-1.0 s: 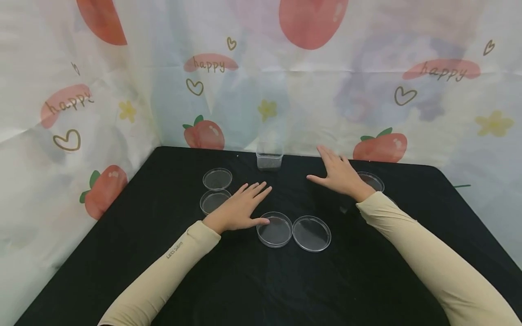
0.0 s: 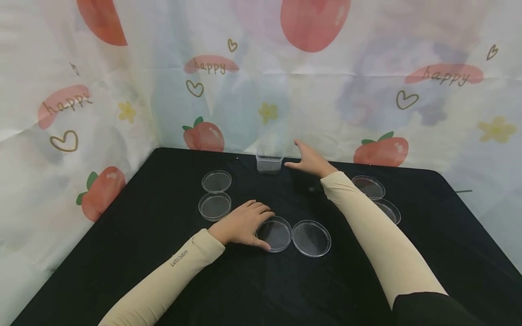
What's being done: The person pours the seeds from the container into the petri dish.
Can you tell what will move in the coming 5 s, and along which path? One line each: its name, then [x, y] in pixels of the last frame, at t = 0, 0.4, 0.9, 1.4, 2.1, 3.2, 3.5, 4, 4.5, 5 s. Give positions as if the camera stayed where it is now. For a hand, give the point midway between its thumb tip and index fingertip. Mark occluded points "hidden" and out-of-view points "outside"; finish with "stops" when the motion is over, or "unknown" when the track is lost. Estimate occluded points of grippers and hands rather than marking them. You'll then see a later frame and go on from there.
clear square plastic seed container: [269, 158] [269, 158] [269, 158] [270, 157] [271, 159] [283, 167] [288, 172] [293, 177] [299, 181] [300, 185]
right hand: [299, 152] [296, 152] [287, 153] [285, 155] [285, 157] [299, 162] [303, 168] [308, 174] [314, 181] [315, 185]

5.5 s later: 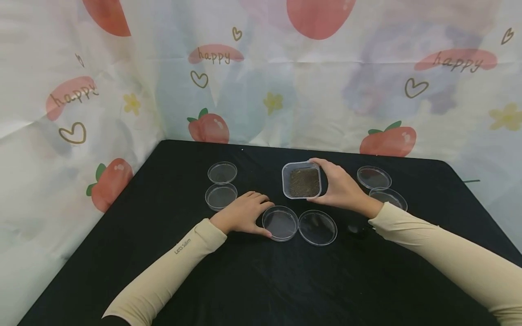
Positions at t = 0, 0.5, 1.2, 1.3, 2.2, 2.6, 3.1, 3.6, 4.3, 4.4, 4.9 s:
clear square plastic seed container: [302, 180] [298, 185] [295, 188] stops
right hand: [318, 181] [314, 184] [311, 189] [310, 189] [308, 191] stops

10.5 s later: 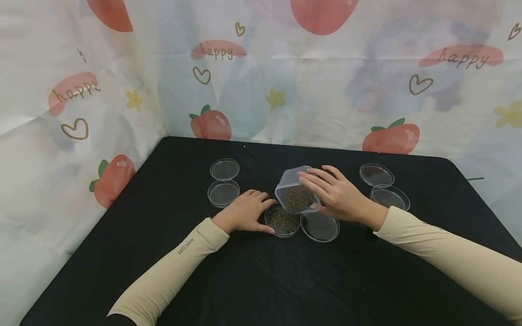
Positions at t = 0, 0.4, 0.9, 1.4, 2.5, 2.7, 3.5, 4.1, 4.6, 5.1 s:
clear square plastic seed container: [298, 190] [298, 190] [292, 191] [293, 180] [292, 157] stops
right hand: [315, 193] [315, 194] [309, 194] [309, 179] [306, 153] [309, 154] [322, 166] [334, 213] [331, 224] [327, 220]

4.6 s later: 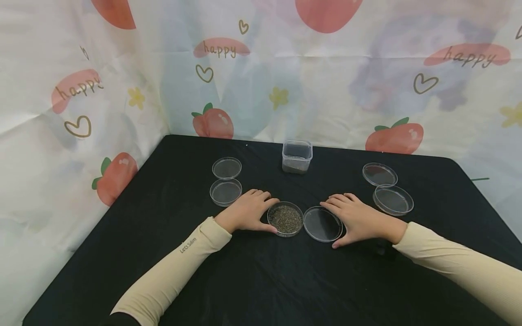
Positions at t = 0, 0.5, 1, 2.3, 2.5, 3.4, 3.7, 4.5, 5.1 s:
clear round petri dish lid: [323, 224] [322, 221] [321, 209] [293, 211] [289, 214] [283, 217] stops
left hand: [288, 215] [287, 215] [288, 215] [287, 216] [286, 216] [285, 216] [285, 216] [256, 189] [236, 189]
right hand: [334, 224] [330, 220] [330, 209] [297, 211] [293, 213] [288, 217] [288, 218] [309, 162] [322, 143]

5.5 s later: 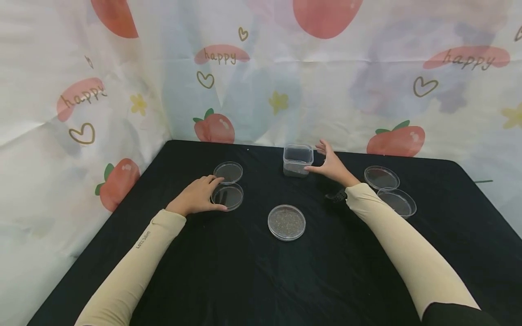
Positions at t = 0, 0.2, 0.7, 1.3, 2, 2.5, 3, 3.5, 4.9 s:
clear square plastic seed container: [298, 160] [298, 160] [298, 160] [298, 160] [298, 160] [295, 157] [288, 154] [280, 152] [250, 157]
right hand: [322, 153] [319, 157] [315, 161] [313, 161] [311, 159] [309, 158] [303, 155] [295, 152] [268, 156]

